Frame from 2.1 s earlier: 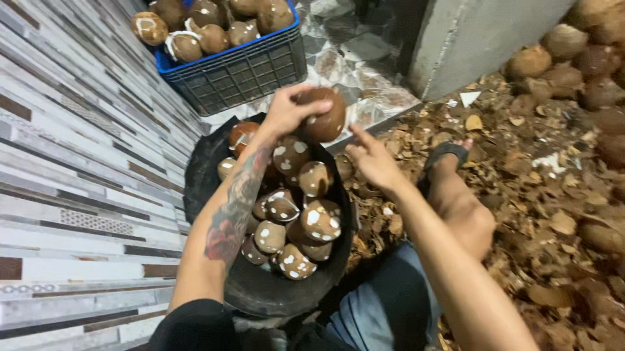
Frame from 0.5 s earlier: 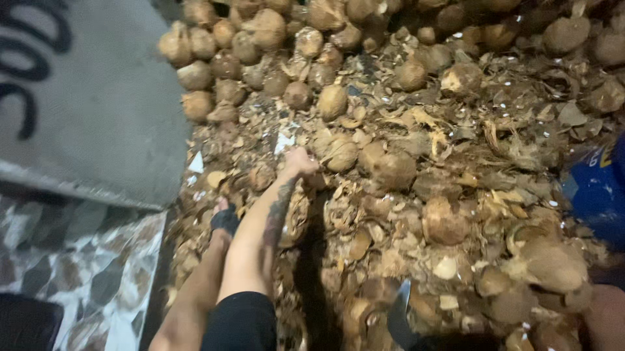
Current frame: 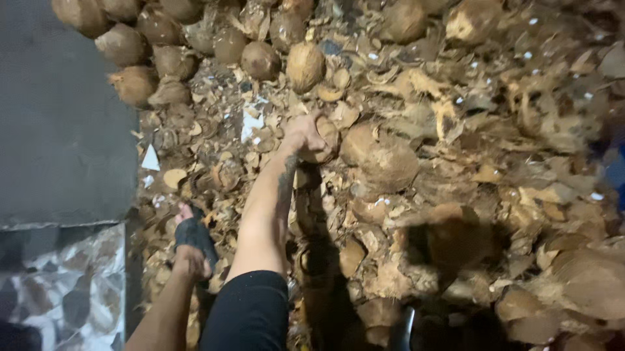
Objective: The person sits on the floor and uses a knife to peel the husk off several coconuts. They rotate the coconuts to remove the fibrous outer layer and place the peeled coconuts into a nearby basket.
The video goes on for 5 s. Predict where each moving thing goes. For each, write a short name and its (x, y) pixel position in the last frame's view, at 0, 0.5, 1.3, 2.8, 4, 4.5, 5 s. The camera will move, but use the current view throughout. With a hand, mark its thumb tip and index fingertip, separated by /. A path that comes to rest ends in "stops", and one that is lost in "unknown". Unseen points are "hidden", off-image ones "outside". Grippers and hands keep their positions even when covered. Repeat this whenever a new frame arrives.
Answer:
tan round coconut: (318, 139) (256, 211) outside (298, 324) outside outside outside
curved black-handled knife: hidden (405, 340) hidden (407, 340) outside outside outside
left hand: (332, 155)/(328, 117) (197, 215)/(251, 188) outside (257, 324)/(293, 300) outside/(301, 331) outside/(308, 328) outside/(300, 326)

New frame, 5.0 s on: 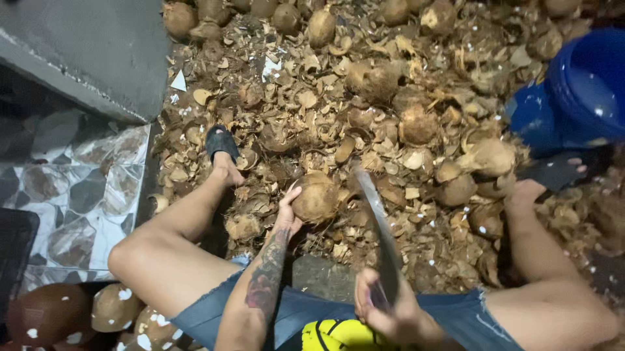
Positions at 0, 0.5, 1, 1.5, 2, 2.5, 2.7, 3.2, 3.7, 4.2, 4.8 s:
curved black-handled knife: (385, 249) (372, 231) (353, 233) (350, 237) (359, 259) (347, 234) (380, 222) (363, 240) (536, 348) (394, 212) (400, 201)
left hand: (301, 192)/(306, 181) (289, 186)/(316, 187) (282, 183)/(298, 179) (285, 185)/(282, 175) (281, 186)/(303, 182) (295, 188)/(314, 190) (287, 191)/(308, 187) (290, 187)/(311, 183) (293, 196)/(309, 193) (283, 187)/(292, 183) (291, 189)/(311, 190)
right hand: (360, 307)/(369, 307) (366, 270)/(369, 275) (356, 269)/(351, 262) (354, 273)/(357, 275) (357, 285)/(361, 290) (355, 267)/(361, 272) (374, 261)/(382, 262) (356, 268)/(360, 271) (413, 303)/(410, 301) (376, 274)/(379, 275) (377, 265)/(381, 267)

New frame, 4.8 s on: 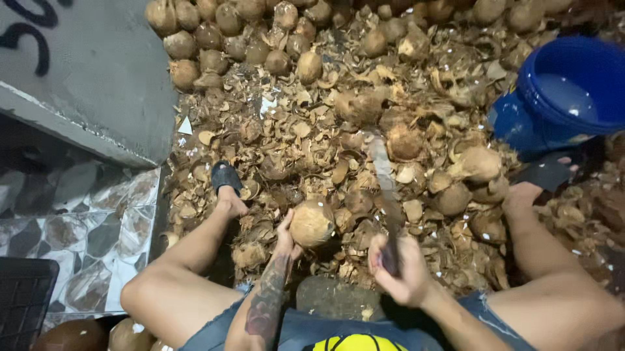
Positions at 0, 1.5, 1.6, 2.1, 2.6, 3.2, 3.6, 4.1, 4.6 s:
curved black-handled knife: (389, 210) (346, 247) (343, 242) (370, 230) (343, 251) (357, 249) (337, 248) (354, 258) (420, 316)
left hand: (291, 213)/(312, 213) (289, 216)/(308, 213) (284, 209)/(311, 211) (254, 213)/(297, 196) (290, 214)/(303, 208) (288, 212)/(304, 204) (291, 209)/(308, 208) stops
right hand: (374, 274)/(378, 275) (359, 287)/(361, 290) (359, 291)/(373, 287) (373, 269)/(377, 272) (355, 290)/(360, 293) (365, 281)/(362, 277) (355, 286)/(355, 280) (364, 271)/(363, 283) (364, 278)/(364, 275)

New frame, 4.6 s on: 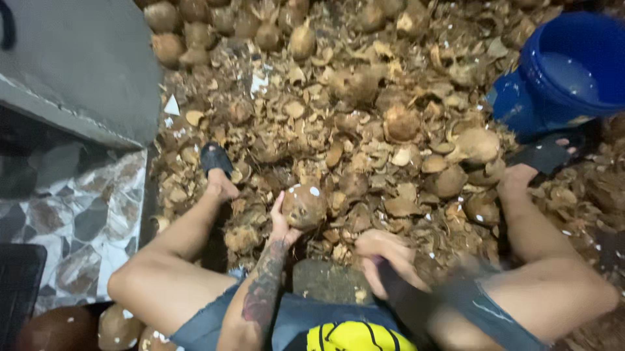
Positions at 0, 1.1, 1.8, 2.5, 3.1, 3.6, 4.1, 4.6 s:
curved black-handled knife: (415, 300) (475, 294) (339, 225) (369, 223) (364, 211) (369, 209) (354, 239) (354, 263)
left hand: (284, 194)/(305, 194) (286, 197)/(304, 197) (289, 195)/(301, 196) (270, 193)/(295, 187) (277, 194)/(288, 192) (270, 190)/(289, 190) (276, 198)/(295, 194) (271, 199)/(294, 194)
right hand: (360, 264)/(359, 261) (371, 258)/(370, 262) (356, 268)/(357, 264) (376, 256)/(378, 258) (369, 253)/(367, 251) (366, 251)/(376, 243) (357, 274)/(361, 276) (351, 268)/(356, 276)

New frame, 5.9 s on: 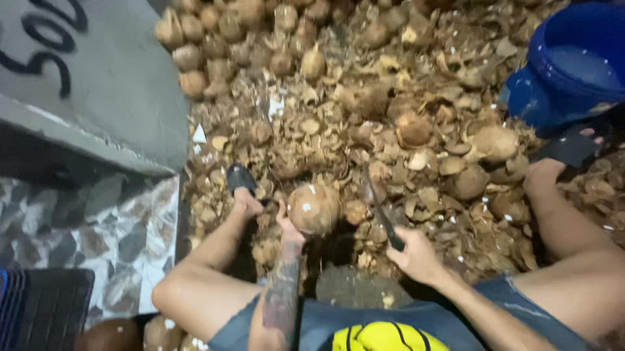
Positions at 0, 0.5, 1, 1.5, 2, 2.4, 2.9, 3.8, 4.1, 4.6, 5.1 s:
tan round coconut: (313, 209) (321, 216) (317, 216) (318, 222) (325, 223) (326, 218) (320, 225) (318, 230) (318, 225) (324, 219) (327, 195)
curved black-handled knife: (385, 219) (354, 237) (383, 245) (373, 259) (524, 253) (373, 224) (411, 304) (430, 317) (360, 243) (412, 238) (419, 217)
left hand: (284, 206)/(311, 200) (305, 209)/(319, 206) (292, 206)/(314, 201) (297, 205)/(314, 202) (304, 212)/(322, 210) (298, 210)/(324, 209) (299, 215)/(317, 213) (300, 217)/(318, 217) (299, 212)/(325, 211) (298, 206)/(333, 203) (305, 187)/(330, 184)
right hand: (390, 261)/(390, 264) (373, 281)/(377, 282) (390, 272)/(384, 269) (377, 277)/(381, 273) (491, 161)/(455, 218) (386, 269)/(389, 270) (388, 300)/(384, 273) (512, 187)/(484, 211) (385, 282)/(386, 280) (393, 288)/(401, 286) (406, 252)/(415, 252)

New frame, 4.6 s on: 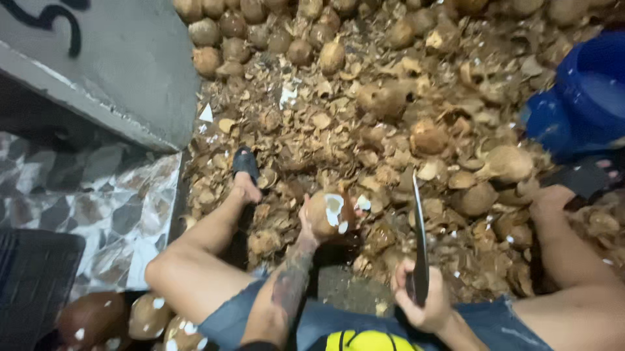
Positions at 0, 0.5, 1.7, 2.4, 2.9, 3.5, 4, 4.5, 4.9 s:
tan round coconut: (329, 215) (336, 192) (605, 67) (605, 69) (608, 72) (600, 65) (579, 64) (404, 111) (306, 175)
curved black-handled knife: (421, 249) (429, 227) outside outside outside outside outside (523, 149) (389, 192)
left hand: (305, 199)/(341, 201) (315, 181)/(339, 181) (606, 93)/outside (611, 89)/(621, 56) (591, 93)/outside (588, 100)/(617, 49) (594, 87)/(583, 36) (398, 100)/(401, 112) (286, 165)/(305, 171)
right hand: (395, 296)/(404, 296) (411, 261)/(420, 262) (614, 166)/(611, 170) outside outside outside (620, 159)/(623, 160) (495, 171)/(496, 167) (392, 225)/(395, 217)

